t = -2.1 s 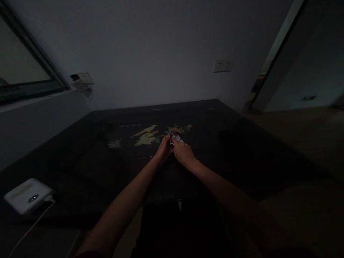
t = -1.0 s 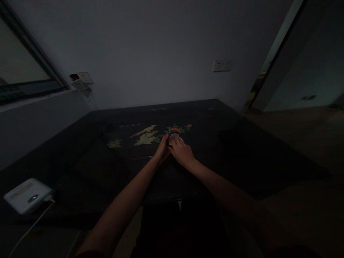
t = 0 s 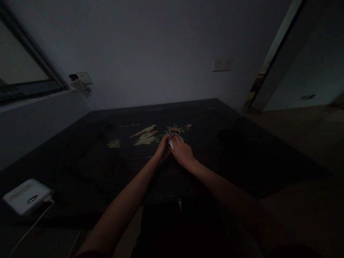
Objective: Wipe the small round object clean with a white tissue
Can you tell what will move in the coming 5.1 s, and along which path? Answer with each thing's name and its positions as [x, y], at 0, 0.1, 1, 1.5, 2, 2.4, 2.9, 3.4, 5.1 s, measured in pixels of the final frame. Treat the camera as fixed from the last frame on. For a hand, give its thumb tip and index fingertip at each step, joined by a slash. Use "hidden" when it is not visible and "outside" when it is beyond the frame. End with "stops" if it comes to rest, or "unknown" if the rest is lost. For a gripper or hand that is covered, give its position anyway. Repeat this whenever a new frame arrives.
right hand: [170, 147]/[170, 137] [170, 147]/[170, 138] [172, 150]/[166, 140] [173, 148]/[166, 141] [173, 148]/[166, 140] [173, 147]/[167, 139] [169, 147]/[164, 144] [170, 146]/[168, 145] [171, 144]/[169, 138]

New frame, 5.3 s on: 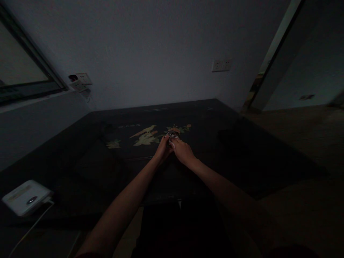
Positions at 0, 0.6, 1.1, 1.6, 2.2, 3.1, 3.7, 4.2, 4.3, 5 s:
small round glass dish: [173, 138] [172, 139] [172, 139] [172, 139] [163, 135] [162, 132] [176, 139] [175, 141] [175, 142] [182, 138]
white tissue: [175, 140] [171, 140] [173, 142] [170, 141] [180, 139] [169, 149] [173, 154] [173, 154] [173, 154] [173, 149]
left hand: [169, 135]/[171, 135] [168, 135]/[169, 134] [168, 134]/[171, 135] [167, 135]/[170, 135] [156, 131]/[160, 130] [157, 128]/[158, 127] [174, 138]/[173, 130] [173, 138]/[174, 132] [171, 137]/[173, 134] [166, 139]/[165, 138]
right hand: [171, 143]/[169, 141] [170, 138]/[166, 143] [172, 137]/[168, 137] [170, 144]/[166, 145] [181, 133]/[178, 136] [166, 162]/[164, 149] [183, 130]/[175, 133] [180, 133]/[173, 135] [179, 134]/[174, 135] [184, 131]/[184, 131]

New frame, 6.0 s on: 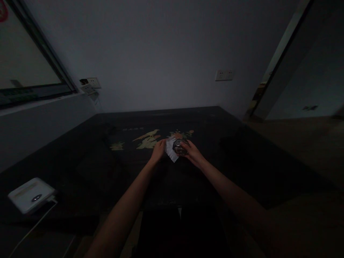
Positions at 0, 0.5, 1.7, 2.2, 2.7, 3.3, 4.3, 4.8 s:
right hand: [181, 142]/[181, 141] [184, 139]/[183, 140] [179, 144]/[181, 140] [182, 142]/[186, 138] [185, 140]/[180, 140] [178, 145]/[176, 145] [177, 147]/[175, 147] [176, 147]/[174, 147]

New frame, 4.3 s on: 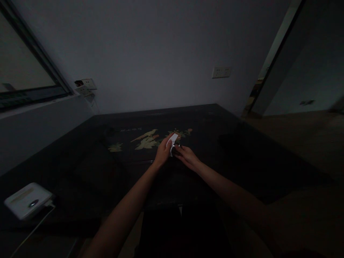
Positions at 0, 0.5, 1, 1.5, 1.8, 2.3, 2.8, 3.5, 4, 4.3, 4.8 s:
left hand: [172, 140]/[174, 134] [172, 141]/[173, 134] [168, 138]/[170, 132] [168, 139]/[171, 133] [168, 139]/[171, 133] [169, 140]/[170, 133] [165, 137]/[170, 139] [165, 137]/[169, 139] [173, 142]/[174, 137] [169, 138]/[171, 138] [166, 137]/[172, 140]

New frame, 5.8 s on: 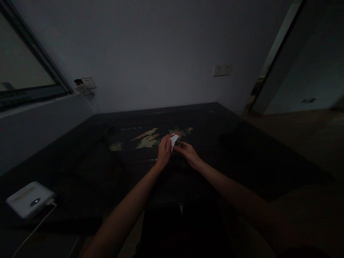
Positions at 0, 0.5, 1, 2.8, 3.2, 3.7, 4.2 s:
left hand: [172, 139]/[175, 136] [164, 136]/[172, 138] [167, 137]/[171, 137] [163, 136]/[172, 139] [169, 138]/[174, 136] [173, 140]/[176, 136] [168, 137]/[172, 137]

